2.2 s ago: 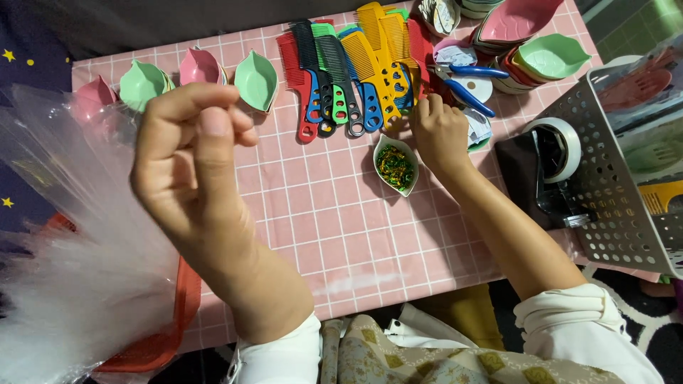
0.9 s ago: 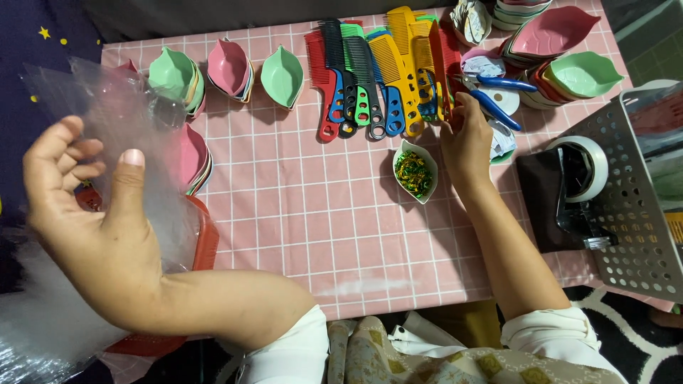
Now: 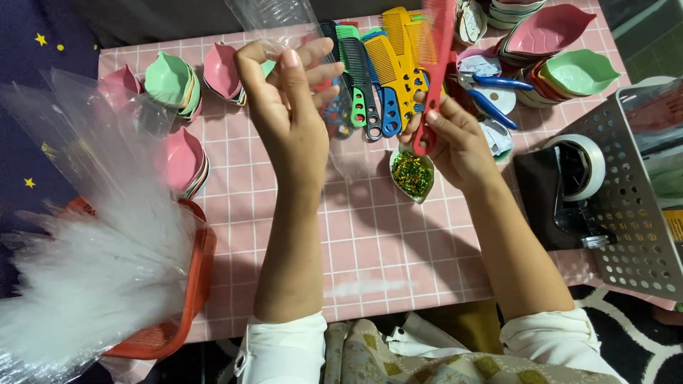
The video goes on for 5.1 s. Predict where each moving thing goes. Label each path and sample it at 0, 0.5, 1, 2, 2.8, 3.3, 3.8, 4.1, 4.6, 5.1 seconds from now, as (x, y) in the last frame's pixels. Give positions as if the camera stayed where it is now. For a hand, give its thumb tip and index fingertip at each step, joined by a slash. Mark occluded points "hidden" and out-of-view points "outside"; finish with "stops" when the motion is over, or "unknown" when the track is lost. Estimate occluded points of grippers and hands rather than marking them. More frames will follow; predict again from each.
red plastic comb: (434, 75) (404, 89) (426, 79) (398, 112) (391, 121) (390, 128) (391, 130) (389, 134) (373, 120) (368, 124)
clear plastic sleeve: (304, 69) (348, 71) (338, 82) (248, 117) (246, 121) (248, 116) (251, 112) (257, 113) (309, 118) (357, 123)
left hand: (287, 58)/(287, 60) (327, 53)/(317, 51) (362, 112)/(363, 108) (307, 112)/(310, 114) (308, 112)/(311, 114) (310, 113)/(309, 113) (332, 114)/(331, 114) (351, 118)/(347, 117) (343, 117)/(339, 121) (332, 119)/(335, 121)
right hand: (429, 114)/(421, 106) (416, 130)/(402, 139) (425, 126)/(412, 125) (435, 133)/(423, 119) (428, 138)/(415, 124) (429, 144)/(414, 134) (431, 143)/(417, 134) (424, 145)/(412, 135) (442, 132)/(437, 128) (438, 126)/(433, 124)

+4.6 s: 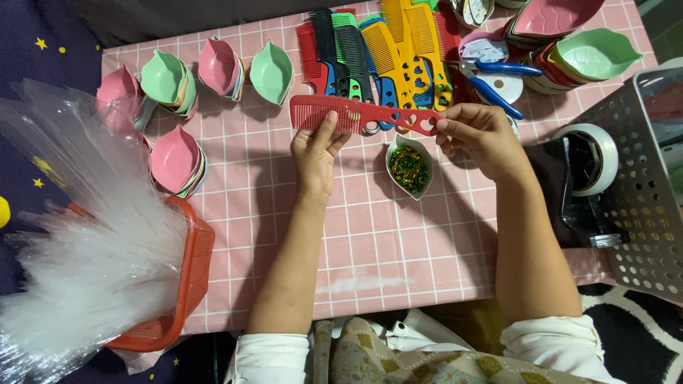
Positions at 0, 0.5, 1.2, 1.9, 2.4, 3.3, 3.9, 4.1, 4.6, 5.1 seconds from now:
red plastic comb: (365, 114) (360, 118) (344, 116) (343, 117) (340, 116) (340, 116) (340, 117) (341, 116) (347, 119) (355, 122)
clear plastic sleeve: (299, 114) (349, 118) (347, 116) (348, 117) (346, 116) (346, 117) (347, 117) (347, 116) (356, 120) (366, 123)
small white paper label: hidden hidden hidden hidden hidden hidden hidden (449, 142) (426, 123) (417, 128)
green cup of paper labels: (510, 128) (510, 128) (510, 128) (489, 130) (486, 131) (451, 144) (437, 154) stops
left hand: (334, 112)/(331, 116) (322, 114)/(327, 116) (325, 115)/(325, 110) (324, 116)/(323, 110) (320, 116)/(322, 111) (320, 109)/(320, 112) (320, 111)/(320, 111) (320, 110)/(321, 111) (330, 114)/(331, 116) (340, 119)/(339, 120)
right hand: (438, 125)/(434, 121) (433, 119)/(429, 117) (511, 123)/(511, 120) (499, 134)/(510, 120) (498, 135)/(498, 122) (464, 143)/(467, 138) (462, 143)/(461, 139) (460, 146)/(456, 135) (435, 126)/(444, 113) (435, 126)/(433, 114)

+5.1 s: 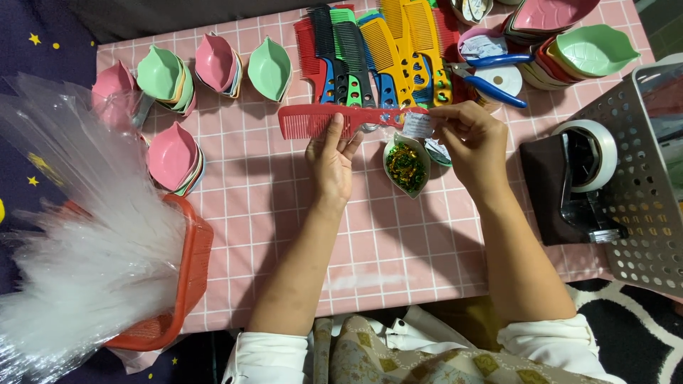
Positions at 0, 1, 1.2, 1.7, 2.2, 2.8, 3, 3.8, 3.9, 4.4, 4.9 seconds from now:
red plastic comb: (354, 118) (338, 129) (332, 129) (366, 108) (387, 132) (356, 154) (358, 150) (366, 153) (371, 150) (369, 130) (369, 149)
clear plastic sleeve: (365, 119) (353, 126) (349, 127) (382, 107) (407, 120) (359, 140) (360, 134) (375, 123) (381, 120) (387, 111) (384, 113)
small white paper label: (417, 125) (394, 124) (384, 127) (420, 105) (435, 110) (371, 121) (372, 114) (378, 115) (385, 113) stops
left hand: (339, 115)/(338, 116) (354, 119)/(356, 119) (358, 119)/(357, 128) (314, 116)/(318, 120) (300, 112)/(317, 103) (359, 88)/(357, 79) (358, 80)/(352, 78) (362, 74)/(367, 65) (367, 76)/(371, 65) (374, 99)/(382, 88) (367, 89)/(371, 87)
right hand: (435, 122)/(433, 110) (434, 110)/(416, 113) (409, 125)/(403, 123) (447, 106)/(443, 95) (460, 89)/(493, 57) (375, 90)/(380, 38) (367, 85)/(370, 67) (377, 78)/(376, 63) (383, 74)/(380, 59) (392, 78)/(383, 59) (391, 73)/(394, 47)

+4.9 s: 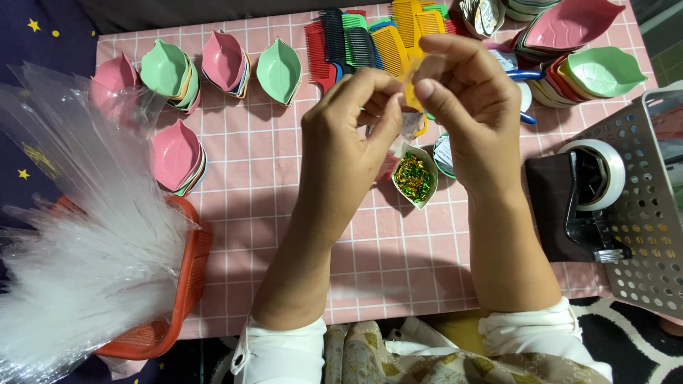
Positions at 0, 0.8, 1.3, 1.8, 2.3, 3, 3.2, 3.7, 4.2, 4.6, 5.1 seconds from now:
red plastic comb: (390, 160) (386, 154) hidden hidden hidden hidden hidden hidden hidden hidden (376, 158)
clear plastic sleeve: (408, 124) (396, 131) (408, 103) (410, 94) (421, 93) (394, 78) (397, 75) (399, 79) (408, 118) (381, 131) (379, 137)
small white paper label: (410, 124) (398, 132) hidden hidden hidden hidden hidden hidden hidden hidden (382, 126)
left hand: (393, 99)/(398, 97) (390, 88)/(392, 88) (400, 90)/(400, 88) (404, 88)/(400, 92) (410, 101)/(409, 95) (392, 89)/(389, 100) (387, 85)/(393, 93) (393, 95)/(392, 96) (404, 103)/(403, 102) (403, 113)/(412, 110) (370, 92)/(372, 92)
right hand: (417, 84)/(421, 57) (404, 95)/(405, 89) (414, 90)/(416, 86) (419, 92)/(416, 86) (438, 82)/(437, 82) (400, 97)/(409, 101) (400, 97)/(402, 93) (415, 90)/(404, 85) (414, 103)/(408, 79) (430, 84)/(420, 88) (411, 138)/(405, 138)

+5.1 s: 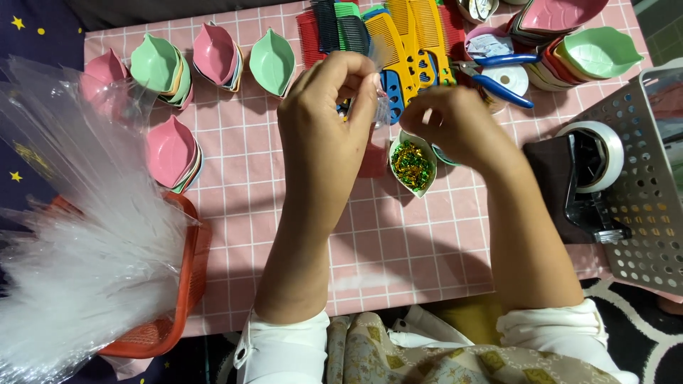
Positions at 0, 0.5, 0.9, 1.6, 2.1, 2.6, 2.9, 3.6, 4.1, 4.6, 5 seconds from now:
red plastic comb: (376, 144) hidden hidden (374, 145) (364, 143) (372, 140) (373, 140) (382, 134) (380, 135) (382, 138) (400, 145)
clear plastic sleeve: (379, 123) (366, 98) (365, 102) (379, 129) (364, 129) (372, 124) (374, 124) (386, 121) (385, 120) (388, 123) (402, 128)
small white paper label: (381, 111) hidden hidden hidden (364, 123) (374, 117) (375, 116) (391, 115) (388, 113) (390, 116) (404, 116)
green metallic twist tie: hidden hidden hidden (426, 131) (371, 95) (372, 92) (375, 86) (389, 82) (384, 82) (392, 86) (399, 80)
left hand: (368, 77)/(370, 76) (373, 81)/(373, 84) (372, 84)/(375, 86) (372, 86)/(373, 92) (359, 82)/(360, 88) (363, 75)/(365, 84) (367, 73)/(369, 82) (381, 71)/(386, 77) (375, 73)/(381, 74) (381, 74)/(391, 73) (387, 91)/(397, 62)
right hand: (410, 126)/(403, 125) (422, 150)/(418, 141) (423, 151)/(422, 143) (441, 126)/(437, 124) (370, 105)/(370, 108) (380, 85)/(378, 87) (387, 79)/(381, 80) (404, 68)/(401, 66) (398, 70)/(390, 72) (393, 90)/(395, 79) (404, 80)/(405, 79)

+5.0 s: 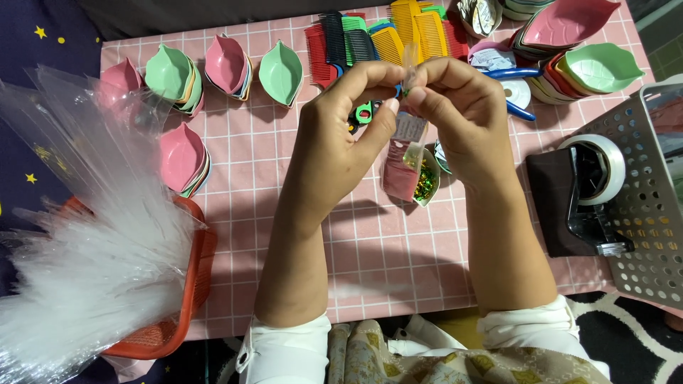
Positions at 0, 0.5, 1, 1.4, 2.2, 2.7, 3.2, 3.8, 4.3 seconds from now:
red plastic comb: (404, 155) (383, 133) (376, 163) (374, 162) (377, 154) (376, 154) (383, 155) stops
clear plastic sleeve: (407, 139) (389, 122) (388, 144) (388, 140) (377, 140) (376, 141) (385, 143) stops
small white paper label: (409, 127) (386, 129) (389, 144) (387, 141) (373, 130) (374, 128) (387, 146) (384, 151) (382, 152)
green metallic twist tie: (404, 93) (396, 93) (401, 93) (399, 93) (379, 99) (376, 97) (386, 100) stops
left hand: (393, 103)/(403, 76) (392, 104)/(396, 89) (397, 102)/(400, 97) (396, 101)/(399, 94) (373, 101)/(376, 96) (368, 98)/(375, 90) (386, 107)/(386, 101) (378, 103)/(385, 97) (380, 99)/(383, 98)
right hand: (410, 93)/(410, 92) (405, 91)/(408, 66) (410, 80)/(407, 80) (406, 84)/(409, 85) (376, 112)/(378, 97) (377, 112)/(379, 108) (389, 97)/(402, 88) (400, 89)/(407, 92) (398, 90)/(403, 83)

